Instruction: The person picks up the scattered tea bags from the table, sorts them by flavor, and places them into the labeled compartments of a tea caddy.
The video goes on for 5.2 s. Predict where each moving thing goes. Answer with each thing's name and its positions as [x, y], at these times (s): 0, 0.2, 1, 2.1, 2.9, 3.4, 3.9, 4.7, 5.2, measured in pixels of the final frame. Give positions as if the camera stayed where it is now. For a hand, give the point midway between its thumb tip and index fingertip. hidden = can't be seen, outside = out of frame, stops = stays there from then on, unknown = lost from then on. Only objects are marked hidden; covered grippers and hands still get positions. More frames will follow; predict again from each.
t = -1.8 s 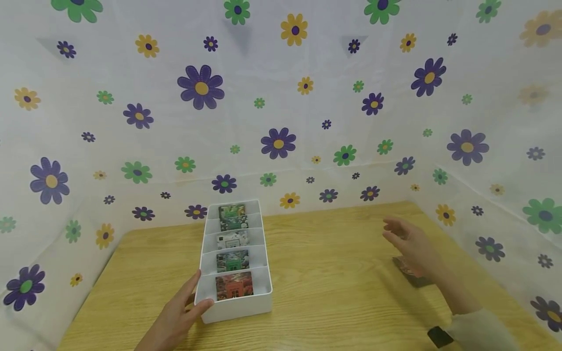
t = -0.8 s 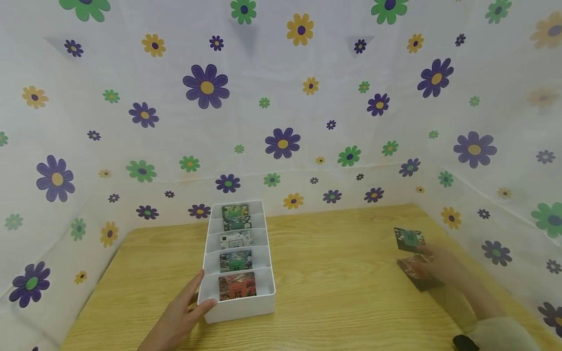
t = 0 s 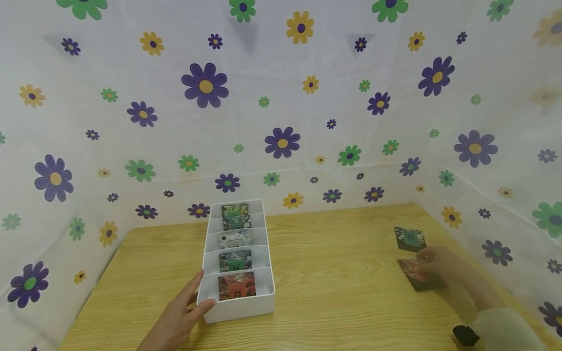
red and black tea bag: [421, 273] [421, 273] [414, 272] [349, 252] [289, 252] [261, 260] [245, 271] [237, 289] [236, 289]
right hand: [414, 259] [414, 258] [412, 254] [352, 236] [295, 233] [268, 240] [252, 250] [244, 273] [247, 274]

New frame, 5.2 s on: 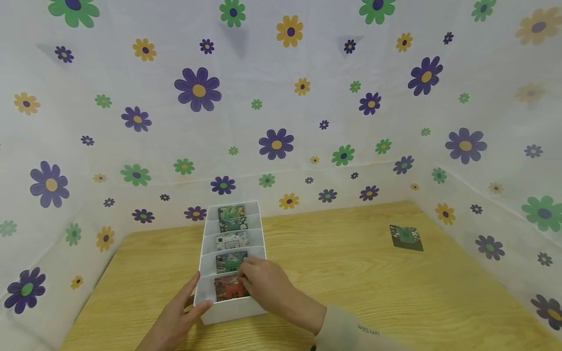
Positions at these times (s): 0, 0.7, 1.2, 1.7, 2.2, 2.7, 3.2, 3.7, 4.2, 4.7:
right hand: [243, 275] [251, 258] [297, 228] [346, 213] [384, 210] [406, 216] [412, 223] [410, 228] [407, 229] [411, 226]

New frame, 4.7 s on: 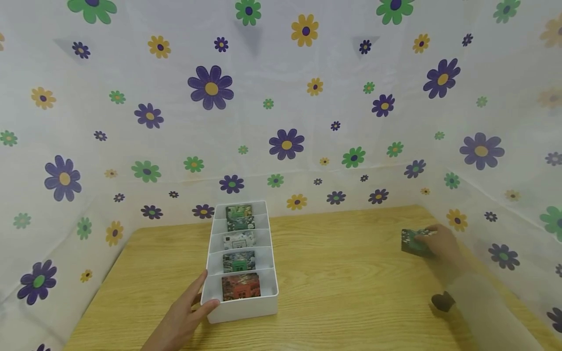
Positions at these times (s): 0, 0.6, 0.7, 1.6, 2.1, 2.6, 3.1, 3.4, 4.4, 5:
green and black tea bag: [417, 243] [403, 237] [398, 235] [357, 223] [322, 215] [285, 209] [265, 203] [255, 208] [239, 220] [239, 219]
right hand: [421, 231] [406, 224] [402, 222] [362, 208] [328, 201] [295, 195] [275, 192] [265, 196] [250, 216] [250, 218]

